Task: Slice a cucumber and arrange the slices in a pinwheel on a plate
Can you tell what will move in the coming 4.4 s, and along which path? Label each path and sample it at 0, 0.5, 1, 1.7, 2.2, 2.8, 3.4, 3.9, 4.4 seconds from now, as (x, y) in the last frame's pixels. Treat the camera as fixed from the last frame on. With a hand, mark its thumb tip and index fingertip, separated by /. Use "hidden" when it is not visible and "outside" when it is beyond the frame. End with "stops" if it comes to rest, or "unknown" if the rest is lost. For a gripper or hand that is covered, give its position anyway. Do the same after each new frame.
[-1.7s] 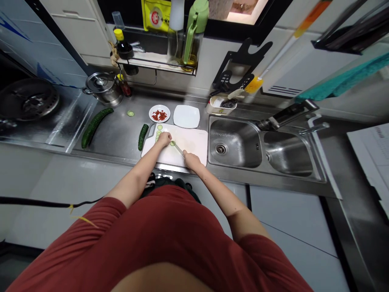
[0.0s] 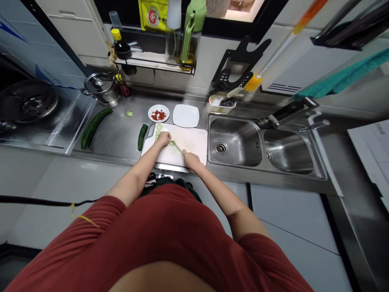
kitchen knife with black handle: (179, 150) (182, 152) (180, 151) (180, 151) (182, 152) (179, 150) (182, 153) (185, 154) (191, 142)
right hand: (187, 158)/(184, 155) (190, 164)/(187, 159) (186, 159)/(185, 155) (188, 160)/(185, 155) (190, 163)/(187, 158) (187, 158)/(183, 154) (190, 164)/(187, 159) (191, 163)/(191, 159) (192, 151)/(194, 146)

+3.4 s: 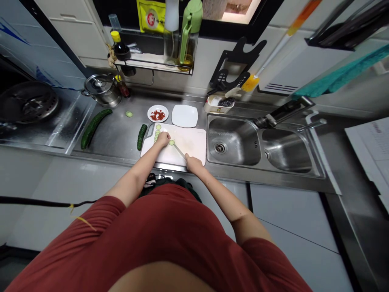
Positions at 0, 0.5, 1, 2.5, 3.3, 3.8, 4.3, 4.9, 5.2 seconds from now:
kitchen knife with black handle: (181, 152) (184, 153) (190, 141) (187, 142) stops
round cucumber slice: (171, 143) (172, 143) (172, 142) (156, 148) (156, 148) (156, 148) (156, 148) hidden hidden
round cucumber slice: (158, 127) (158, 127) (158, 127) (158, 127) (158, 127) (159, 126) (166, 130) (173, 144) (173, 144)
left hand: (168, 141)/(170, 139) (169, 141)/(170, 140) (172, 143)/(171, 140) (153, 148)/(154, 148) (156, 132)/(155, 130) (159, 128)/(158, 126) (164, 130)/(165, 127) (173, 143)/(176, 143) (171, 140)/(172, 140)
right hand: (190, 163)/(186, 158) (190, 162)/(190, 159) (191, 150)/(193, 146) (189, 151)/(189, 148) stops

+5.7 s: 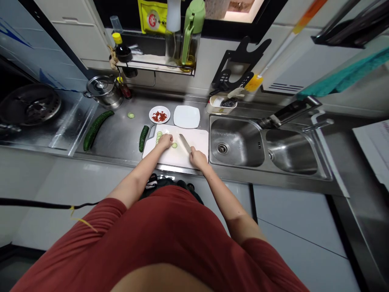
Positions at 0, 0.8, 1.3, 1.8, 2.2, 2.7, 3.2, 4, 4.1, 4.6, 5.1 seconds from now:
kitchen knife with black handle: (186, 145) (185, 153) (185, 153) (184, 152) stops

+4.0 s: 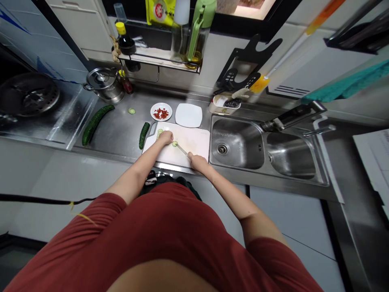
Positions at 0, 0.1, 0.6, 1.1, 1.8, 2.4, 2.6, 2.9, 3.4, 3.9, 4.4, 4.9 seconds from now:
kitchen knife with black handle: (184, 152) (185, 152) (184, 151) (183, 150) (182, 150) (184, 151) (185, 152) (186, 154) (192, 152) (193, 147) stops
round cucumber slice: (175, 144) (175, 144) (175, 144) (174, 143) (175, 143) (175, 143) (175, 144) (175, 144) (176, 144) (176, 143) (175, 147) (159, 149)
left hand: (172, 142)/(172, 140) (172, 142)/(172, 140) (172, 142)/(172, 140) (172, 142)/(173, 141) (172, 143)/(172, 140) (172, 142)/(172, 140) (172, 142)/(172, 141) (172, 141)/(173, 141) (175, 143)/(175, 142) (176, 144)/(175, 142) (173, 145)/(174, 144) (158, 148)/(158, 147)
right hand: (192, 160)/(190, 157) (193, 161)/(190, 157) (192, 161)/(189, 157) (191, 157)/(187, 154) (191, 158)/(187, 154) (192, 160)/(189, 157) (193, 161)/(190, 157) (194, 164)/(191, 159) (197, 161)/(196, 157) (195, 157)/(196, 151) stops

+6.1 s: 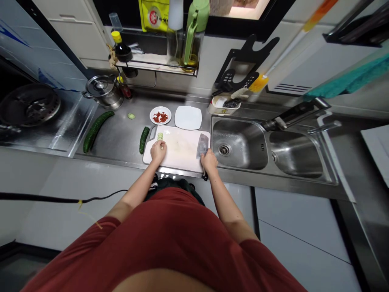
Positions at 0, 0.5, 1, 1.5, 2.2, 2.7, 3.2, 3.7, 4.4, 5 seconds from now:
white square plate: (188, 118) (188, 118) (188, 117) (189, 115) (188, 121) (184, 138) (182, 146) (181, 148) stops
left hand: (164, 145)/(165, 144) (173, 131)/(172, 128) (176, 127)/(175, 126) (177, 126)/(177, 125) (174, 126)/(173, 127) (169, 145)/(167, 145) (168, 154)/(165, 154) (167, 159)/(164, 158) (157, 154)/(154, 153) (157, 156)/(154, 155)
right hand: (203, 154)/(208, 150) (203, 150)/(209, 146) (201, 129)/(203, 129) (198, 127)/(200, 124) (200, 128)/(203, 128) (195, 146)/(200, 146) (192, 156)/(197, 156) (190, 162)/(194, 160) unknown

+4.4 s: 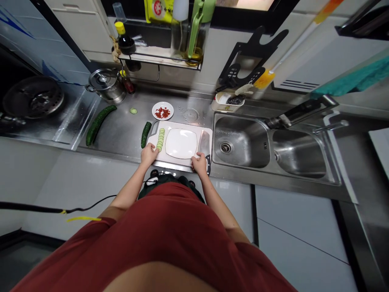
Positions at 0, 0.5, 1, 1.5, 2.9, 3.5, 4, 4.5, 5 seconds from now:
round cucumber slice: (159, 149) (158, 150) (159, 149) (170, 136) (181, 134) stops
left hand: (158, 149)/(155, 148) (158, 151)/(156, 150) (158, 150)/(157, 149) (170, 136)/(167, 134) (181, 129)/(180, 128) (182, 133)/(181, 125) (182, 135)/(181, 132) (181, 135)/(181, 133) (180, 132)/(181, 130)

